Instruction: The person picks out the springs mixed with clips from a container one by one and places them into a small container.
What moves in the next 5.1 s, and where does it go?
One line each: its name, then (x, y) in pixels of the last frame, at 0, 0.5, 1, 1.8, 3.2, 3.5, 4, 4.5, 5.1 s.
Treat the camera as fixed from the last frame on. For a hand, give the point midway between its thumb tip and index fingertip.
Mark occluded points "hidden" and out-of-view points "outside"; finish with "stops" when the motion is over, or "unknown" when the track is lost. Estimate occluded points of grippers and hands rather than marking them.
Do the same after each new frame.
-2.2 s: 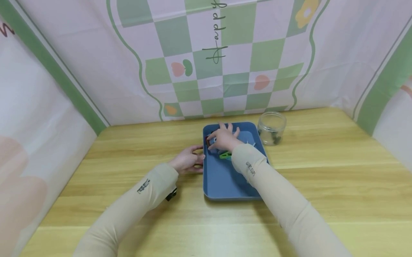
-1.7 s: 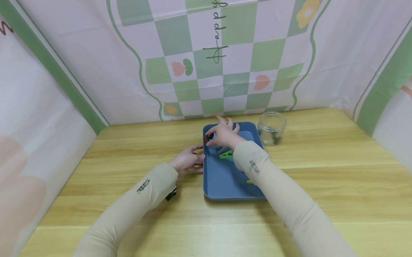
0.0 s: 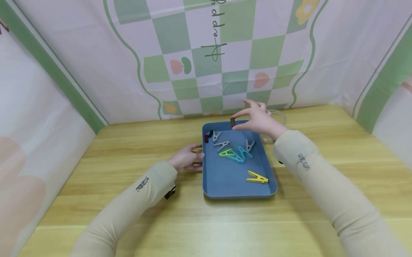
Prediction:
brown spring: (233, 122) (249, 116) (266, 111) (271, 113) hidden hidden hidden hidden hidden
right hand: (242, 124) (257, 118) (275, 112) (279, 114) (273, 109) (265, 107) (246, 109) (227, 114) (220, 124)

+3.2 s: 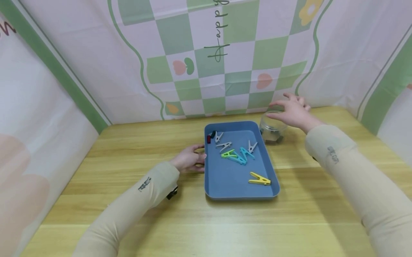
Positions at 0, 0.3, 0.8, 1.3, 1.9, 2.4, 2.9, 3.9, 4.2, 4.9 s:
right hand: (276, 110) (268, 108) (248, 110) (229, 114) (222, 124) (218, 130) (219, 137) (218, 139) stops

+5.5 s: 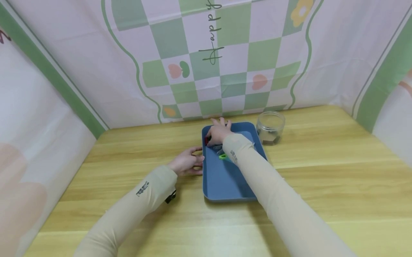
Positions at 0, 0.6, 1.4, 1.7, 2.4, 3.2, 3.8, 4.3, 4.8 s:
red spring: (207, 141) (206, 140) (203, 133) (201, 130) (203, 125) (225, 131) (246, 123) (266, 115) (270, 115)
right hand: (215, 142) (215, 141) (211, 133) (210, 130) (212, 125) (235, 132) (257, 124) (277, 116) (282, 116)

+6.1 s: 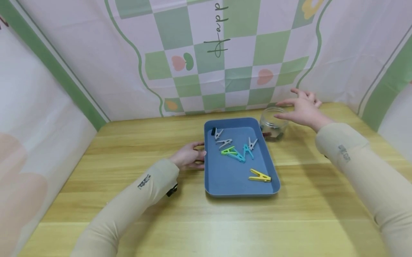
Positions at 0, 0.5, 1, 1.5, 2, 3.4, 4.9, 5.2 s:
right hand: (285, 110) (280, 110) (271, 110) (260, 109) (245, 110) (218, 126) (221, 131) (221, 131)

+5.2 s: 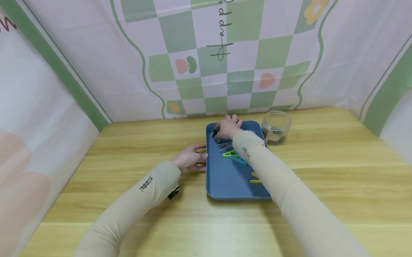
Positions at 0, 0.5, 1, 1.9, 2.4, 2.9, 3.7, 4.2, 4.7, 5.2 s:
black spring: (215, 133) (214, 134) (213, 134) (213, 136) (214, 134) (214, 131) (220, 125) (235, 117) (252, 113) (271, 111)
right hand: (223, 133) (222, 133) (222, 134) (223, 136) (223, 133) (225, 132) (230, 125) (244, 119) (262, 114) (281, 112)

